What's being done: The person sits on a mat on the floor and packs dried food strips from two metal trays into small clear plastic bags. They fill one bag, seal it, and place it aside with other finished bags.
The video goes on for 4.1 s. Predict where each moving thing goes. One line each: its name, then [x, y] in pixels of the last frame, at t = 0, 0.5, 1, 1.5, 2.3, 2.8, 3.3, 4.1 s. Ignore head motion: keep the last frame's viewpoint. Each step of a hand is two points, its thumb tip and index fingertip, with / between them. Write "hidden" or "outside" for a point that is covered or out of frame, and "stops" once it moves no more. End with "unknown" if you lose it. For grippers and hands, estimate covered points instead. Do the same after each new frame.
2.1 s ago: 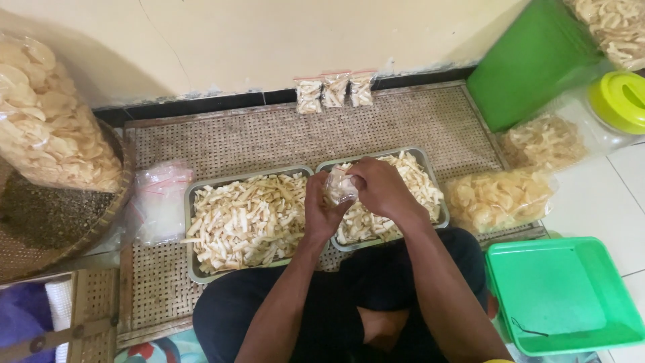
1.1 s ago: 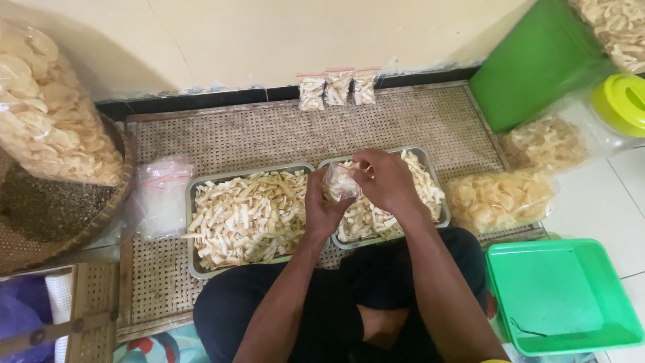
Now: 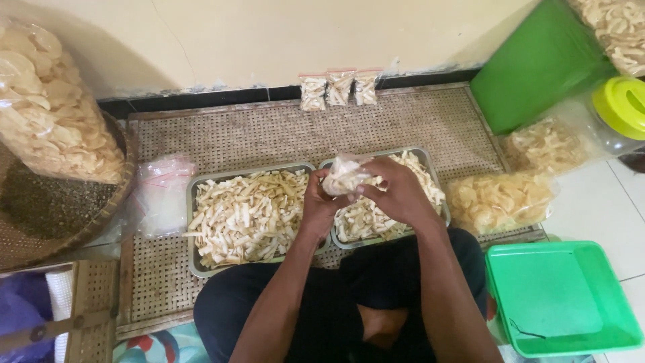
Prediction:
small clear zip bag of dried food strips: [345, 177] [354, 188] [342, 190] [331, 182] [318, 167] [299, 157] [286, 159] [300, 165]
left hand: [357, 198]/[332, 172] [368, 211]/[358, 186] [359, 204]/[348, 179] [346, 188]/[342, 170] [332, 178]/[321, 159] [305, 166]/[296, 149] [307, 170]/[292, 153] [318, 179]/[311, 165]
right hand: [360, 186]/[362, 172] [369, 183]/[359, 179] [356, 184]/[347, 178] [346, 178]/[344, 178] [334, 161]/[329, 163] [352, 199]/[343, 186] [356, 188]/[355, 183] [305, 147]/[300, 147]

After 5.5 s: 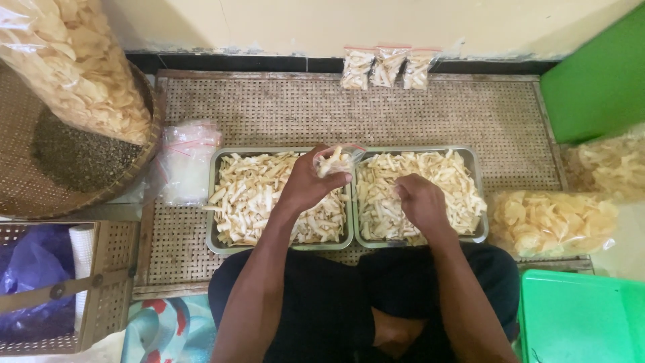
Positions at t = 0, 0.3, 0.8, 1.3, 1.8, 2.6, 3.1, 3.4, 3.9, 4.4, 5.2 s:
small clear zip bag of dried food strips: [337, 161] [344, 167] [343, 173] [341, 170] [342, 172] [335, 164] [336, 172] [336, 172] [331, 171] [335, 173] [336, 173]
left hand: [352, 180]/[343, 160] [347, 182]/[340, 163] [352, 187]/[348, 168] [356, 192]/[353, 174] [356, 187]/[351, 169] [351, 186]/[348, 161] [321, 153]/[332, 147] [319, 148]/[330, 147] [306, 145]/[316, 146] [320, 149]/[321, 152] [333, 155]/[330, 151]
right hand: [398, 191]/[397, 189] [408, 176]/[415, 169] [358, 167]/[351, 162] [355, 171]/[348, 173] [361, 171]/[359, 173] [352, 172]/[349, 172] [351, 164]/[346, 164] [356, 164]/[358, 166] [354, 147]/[349, 149] [347, 153]/[350, 150] [347, 156]/[341, 160]

